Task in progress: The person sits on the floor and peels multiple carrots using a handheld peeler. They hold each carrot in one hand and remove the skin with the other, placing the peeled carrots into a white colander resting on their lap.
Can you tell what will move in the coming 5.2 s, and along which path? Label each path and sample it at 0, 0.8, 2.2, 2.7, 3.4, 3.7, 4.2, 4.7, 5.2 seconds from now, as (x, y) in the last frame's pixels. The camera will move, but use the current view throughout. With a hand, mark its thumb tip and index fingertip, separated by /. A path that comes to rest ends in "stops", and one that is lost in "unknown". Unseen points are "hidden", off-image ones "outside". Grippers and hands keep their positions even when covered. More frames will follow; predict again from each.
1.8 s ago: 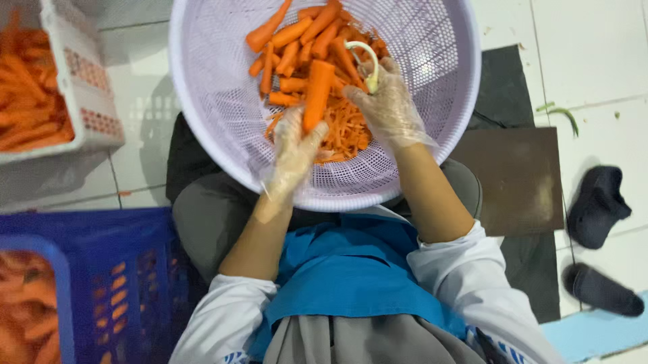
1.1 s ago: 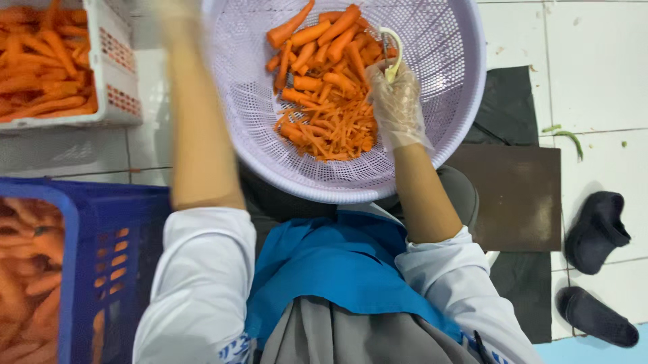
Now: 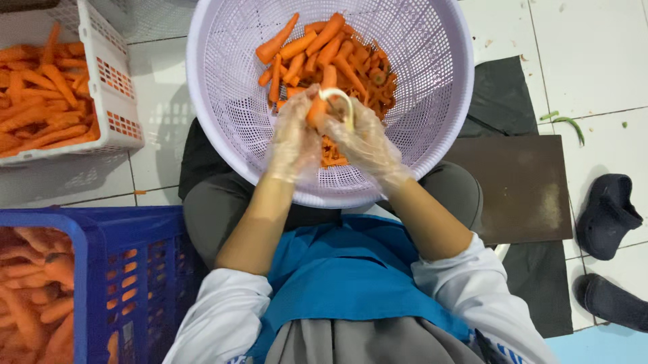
white handheld peeler: (344, 104) (348, 83) (348, 79) (336, 103) (360, 75) (323, 139) (327, 137) (365, 88) (381, 115)
medium tapered carrot: (322, 96) (319, 129) (324, 130) (323, 137) (325, 134) (321, 134) (323, 135) (332, 146) (320, 121)
left hand: (313, 97)/(320, 83) (303, 127)/(326, 123) (299, 126)/(330, 129) (301, 124)/(328, 137) (304, 129)/(328, 129) (306, 135)/(330, 138) (309, 132)/(328, 131) (327, 141)/(333, 135) (307, 130)/(302, 106)
right hand: (329, 113)/(325, 100) (364, 107)/(356, 83) (356, 97)/(348, 74) (344, 110)/(355, 109) (366, 90)/(376, 93) (337, 135)/(332, 121) (345, 130)/(335, 117) (341, 104)/(346, 104) (339, 131)/(338, 133)

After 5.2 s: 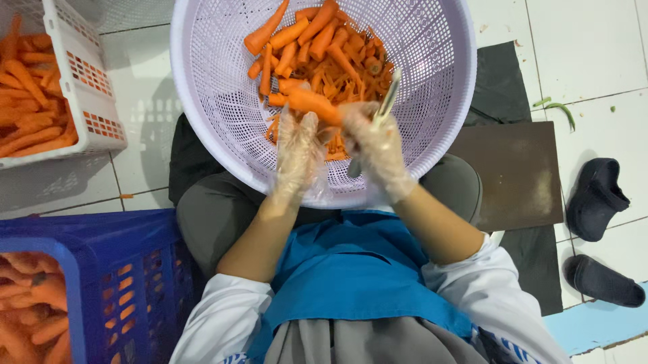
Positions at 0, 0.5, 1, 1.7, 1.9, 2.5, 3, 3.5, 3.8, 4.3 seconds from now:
white handheld peeler: (388, 99) (323, 129) (326, 115) (336, 88) (367, 57) (350, 79) (332, 111) (323, 130) (375, 57) (374, 56)
medium tapered carrot: (322, 107) (313, 125) (314, 127) (320, 133) (321, 129) (317, 132) (318, 136) (319, 135) (325, 137) (326, 134)
left hand: (308, 116)/(301, 90) (293, 111)/(305, 96) (296, 112)/(316, 105) (306, 117)/(327, 120) (303, 115)/(331, 113) (298, 111)/(326, 107) (299, 115)/(335, 118) (301, 117)/(331, 119) (304, 120)/(339, 117) (305, 120)/(338, 117)
right hand: (344, 118)/(341, 120) (340, 139)/(337, 126) (335, 131)/(347, 127) (349, 95)/(356, 100) (362, 82)/(361, 83) (356, 101)/(358, 99) (344, 120)/(348, 120) (342, 124)/(347, 123) (371, 86)/(372, 88) (369, 85)/(371, 91)

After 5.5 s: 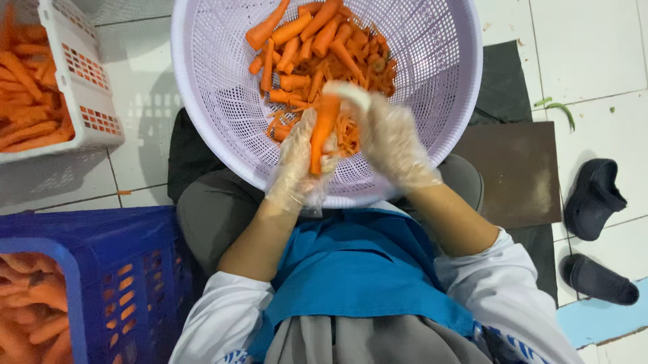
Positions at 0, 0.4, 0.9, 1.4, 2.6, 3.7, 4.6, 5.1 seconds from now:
white handheld peeler: (350, 93) (396, 41) (360, 65) (341, 119) (358, 51) (345, 59) (296, 113) (295, 97)
medium tapered carrot: (322, 131) (327, 132) (330, 132) (326, 126) (326, 120) (306, 125) (290, 120) (293, 122)
left hand: (308, 111)/(330, 115) (306, 117)/(337, 122) (313, 121)/(336, 137) (312, 109)/(335, 117) (318, 106)/(322, 98) (298, 95)/(324, 96) (262, 91)/(279, 73) (270, 94)/(293, 85)
right hand: (358, 111)/(355, 103) (385, 65)/(378, 74) (354, 97)/(357, 75) (358, 110)/(357, 105) (327, 85)/(335, 84) (327, 86)/(327, 95) (306, 124)/(311, 119) (308, 110)/(323, 108)

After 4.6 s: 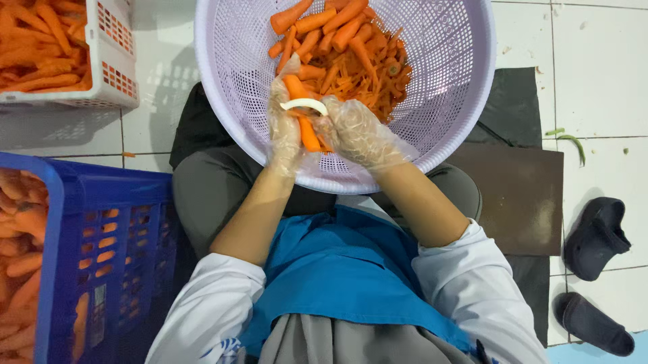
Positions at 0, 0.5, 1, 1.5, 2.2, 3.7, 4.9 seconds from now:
white handheld peeler: (310, 105) (311, 92) (353, 72) (371, 59) (363, 62) (386, 49) (408, 55)
medium tapered carrot: (303, 113) (305, 117) (321, 129) hidden hidden hidden hidden
long pointed carrot: (291, 15) (291, 15) (291, 15) (291, 15) (306, 5) (344, 108) (339, 124)
left hand: (281, 81)/(299, 69) (288, 86)/(310, 83) (324, 98)/(335, 97) outside (313, 35)/outside (322, 105)/(347, 105) (324, 118)/(337, 123)
right hand: (317, 117)/(323, 114) (321, 106)/(335, 106) (344, 91)/(351, 83) (356, 83)/(370, 80) (353, 84)/(368, 81) (388, 71)/(395, 76) (399, 75)/(404, 88)

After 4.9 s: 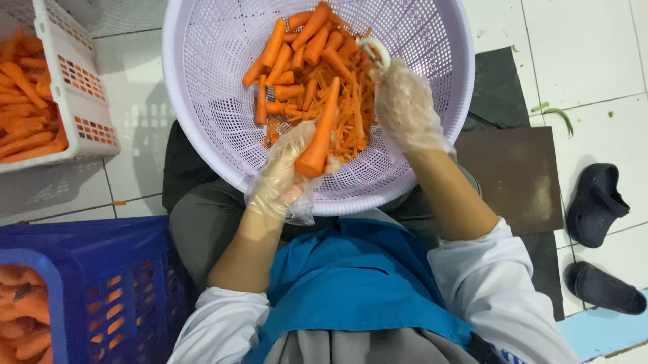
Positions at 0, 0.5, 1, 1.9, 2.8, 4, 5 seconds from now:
white handheld peeler: (378, 53) (370, 64) (352, 68) (332, 103) (339, 116) (341, 74) (361, 66)
long pointed carrot: (321, 131) (322, 138) (321, 134) (316, 139) (288, 121) (308, 138) (312, 140)
left hand: (304, 129)/(319, 131) (302, 136)/(326, 129) (305, 130)/(324, 132) (306, 126)/(327, 127) (279, 104)/(293, 90) (291, 111)/(326, 130) (300, 112)/(324, 107)
right hand: (372, 73)/(380, 85) (374, 86)/(383, 84) (361, 92)/(369, 100) (345, 106)/(354, 109) (335, 139)/(329, 132) (344, 94)/(354, 107) (358, 94)/(370, 97)

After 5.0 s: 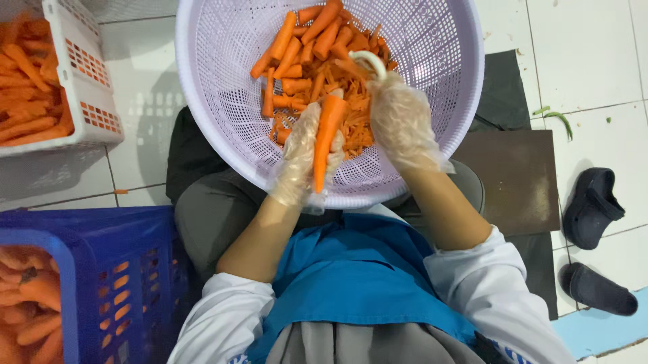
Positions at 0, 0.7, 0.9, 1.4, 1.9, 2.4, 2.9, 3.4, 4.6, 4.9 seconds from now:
white handheld peeler: (373, 63) (335, 109) (361, 77) (340, 114) (337, 129) (380, 65) (340, 120) (342, 122) (361, 75) (363, 91)
long pointed carrot: (326, 140) (323, 136) (325, 138) (324, 145) (325, 143) (349, 137) (331, 132) (331, 146) (322, 142) (326, 139)
left hand: (308, 108)/(332, 103) (305, 109)/(332, 111) (309, 110)/(335, 116) (312, 117)/(337, 125) (315, 116)/(342, 123) (333, 115)/(339, 98) (312, 111)/(330, 87) (317, 114)/(333, 98) (311, 118)/(337, 115) (311, 116)/(339, 118)
right hand: (368, 92)/(379, 95) (354, 117)/(362, 123) (364, 97)/(368, 109) (350, 119)/(362, 120) (355, 128)/(358, 127) (344, 102)/(343, 98) (354, 132)/(357, 125) (357, 132)/(364, 126) (372, 92)/(382, 94) (376, 109)/(373, 105)

